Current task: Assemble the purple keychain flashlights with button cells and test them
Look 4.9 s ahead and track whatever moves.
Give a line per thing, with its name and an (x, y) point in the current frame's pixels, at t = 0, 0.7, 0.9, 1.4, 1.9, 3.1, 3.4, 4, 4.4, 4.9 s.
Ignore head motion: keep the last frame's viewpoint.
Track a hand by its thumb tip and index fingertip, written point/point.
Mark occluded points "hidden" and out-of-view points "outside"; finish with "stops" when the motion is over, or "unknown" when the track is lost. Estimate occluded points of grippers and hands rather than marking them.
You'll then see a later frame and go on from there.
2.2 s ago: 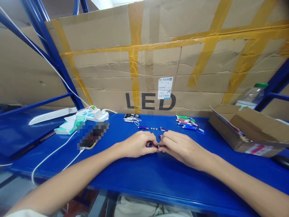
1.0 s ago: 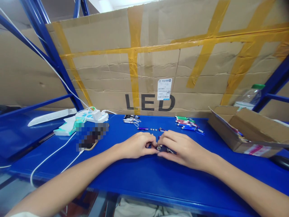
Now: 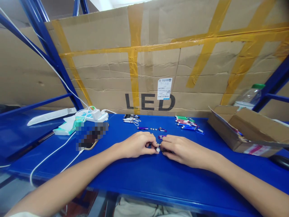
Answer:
purple flashlight body: (153, 146) (153, 146) (153, 146) (152, 145) (152, 145) (152, 145) (152, 145) (151, 140) (152, 138) (151, 137)
purple flashlight tail cap: hidden hidden hidden hidden hidden hidden (161, 141) (160, 136) stops
left hand: (158, 153)/(156, 150) (159, 153)/(156, 150) (159, 153)/(156, 150) (159, 152)/(156, 149) (158, 152)/(154, 149) (160, 152)/(156, 148) (159, 152)/(156, 148) (157, 143)/(157, 144) (158, 139)/(160, 141) (160, 136)/(161, 142)
right hand: (166, 152)/(166, 155) (164, 147)/(166, 149) (163, 143)/(163, 145) (163, 146)/(162, 148) (162, 149)/(158, 150) (168, 150)/(168, 153) (164, 141)/(162, 142) (165, 138)/(161, 138) stops

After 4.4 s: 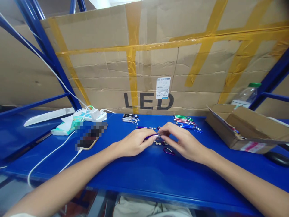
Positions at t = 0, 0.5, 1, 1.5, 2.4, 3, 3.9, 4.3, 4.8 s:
purple flashlight body: (150, 137) (150, 136) (150, 136) (153, 134) (154, 136) (153, 134) (156, 139) (157, 141) (152, 135)
purple flashlight tail cap: (159, 134) (159, 134) (159, 134) (159, 134) (160, 135) (160, 134) (160, 139) (161, 141) (159, 135)
left hand: (157, 137)/(159, 140) (159, 135)/(159, 141) (160, 135)/(160, 141) (157, 137)/(157, 134) (157, 139)/(157, 137) (157, 136)/(158, 135) (158, 142)/(156, 139) (159, 144)/(157, 140) (159, 137)/(159, 139)
right hand: (163, 137)/(159, 136) (164, 137)/(158, 135) (164, 136)/(160, 136) (158, 134)/(163, 132) (160, 135)/(163, 133) (160, 133)/(161, 133) (159, 140)/(162, 142) (161, 143)/(164, 142) (164, 137)/(160, 140)

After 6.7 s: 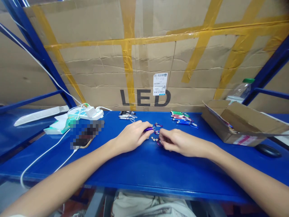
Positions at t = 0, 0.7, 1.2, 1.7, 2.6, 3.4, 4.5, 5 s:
purple flashlight body: (148, 129) (148, 129) (149, 129) (149, 130) (150, 130) (150, 126) (150, 154) (150, 154)
purple carabiner clip: (160, 143) (156, 138) (157, 130) (157, 132) (158, 128) (159, 126) (157, 160) (157, 160)
purple flashlight tail cap: (153, 128) (153, 128) (154, 129) (154, 129) (155, 130) (155, 125) (158, 154) (158, 154)
silver button cell: (157, 140) (157, 140) (157, 140) (157, 140) (157, 140) (157, 140) hidden (149, 131)
left hand: (153, 132)/(152, 130) (152, 132)/(151, 130) (152, 132)/(150, 131) (153, 133)/(152, 131) (154, 133)/(154, 131) (151, 128)/(152, 125) (151, 139)/(148, 140) (149, 140)/(146, 137)
right hand: (161, 144)/(165, 145) (158, 135)/(157, 135) (158, 131)/(164, 132) (157, 136)/(153, 133) (160, 130)/(155, 128) (160, 130)/(156, 123) (158, 142)/(156, 141) (159, 140)/(160, 142)

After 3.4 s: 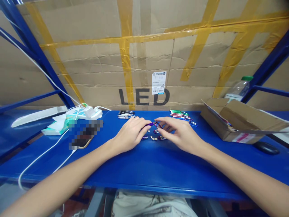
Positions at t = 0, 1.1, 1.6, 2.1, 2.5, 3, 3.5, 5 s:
purple flashlight body: (149, 125) (149, 153) stops
purple carabiner clip: (158, 125) (156, 159) stops
purple flashlight tail cap: (154, 124) (157, 153) stops
purple flashlight body: (144, 138) (144, 138) (143, 136) (144, 129) (145, 130) (145, 130) (146, 131) (148, 137)
silver button cell: (156, 139) hidden (148, 130) (151, 128) (151, 127) (152, 129) (152, 130) (154, 136)
left hand: (149, 127)/(151, 124) (150, 138)/(147, 139) (149, 139)/(145, 137) (151, 131)/(150, 129) (150, 130)/(152, 128) (152, 135)/(151, 130) (152, 135)/(153, 129) (156, 142)/(152, 143)
right hand: (159, 129)/(155, 122) (157, 142)/(155, 140) (158, 139)/(160, 141) (159, 130)/(159, 131) (160, 127)/(156, 127) (160, 127)/(157, 126) (161, 128)/(155, 127) (158, 136)/(153, 136)

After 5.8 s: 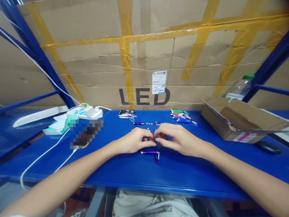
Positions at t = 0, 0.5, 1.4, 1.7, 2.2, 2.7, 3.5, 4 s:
purple flashlight body: (148, 139) (148, 139) (149, 139) (149, 139) (150, 139) (145, 126) (145, 127) (146, 130)
silver button cell: (154, 139) (154, 138) hidden hidden (155, 139) (149, 124) (150, 124) hidden
silver button cell: (153, 140) (153, 140) (153, 140) (153, 140) (153, 140) (153, 140) (153, 131) (153, 126)
left hand: (157, 145)/(155, 145) (157, 144)/(155, 145) (156, 144)/(154, 145) (156, 144)/(155, 145) (156, 144)/(156, 143) (151, 128)/(153, 125) (151, 128)/(150, 127) (153, 133)/(151, 132)
right hand: (157, 140)/(157, 141) (157, 139)/(154, 140) (161, 136)/(155, 140) (162, 137)/(156, 140) (162, 130)/(156, 130) (161, 135)/(153, 135) (158, 143)/(156, 147) (160, 131)/(159, 133)

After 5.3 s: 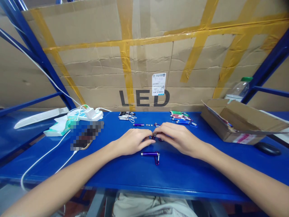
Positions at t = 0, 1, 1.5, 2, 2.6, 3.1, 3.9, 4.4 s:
purple flashlight body: (149, 138) (150, 138) (151, 136) (152, 136) (151, 136) (150, 133) (147, 130) (148, 133)
left hand: (154, 141)/(150, 141) (154, 141)/(152, 141) (153, 140)/(156, 138) (154, 140)/(152, 141) (153, 139)/(155, 138) (152, 135)/(154, 134) (151, 133)/(149, 133) (152, 137)/(151, 134)
right hand: (159, 137)/(154, 136) (158, 140)/(157, 140) (157, 141)/(158, 138) (158, 136)/(159, 138) (159, 134)/(158, 134) (159, 138)/(152, 139) (159, 142)/(161, 147) (159, 133)/(159, 135)

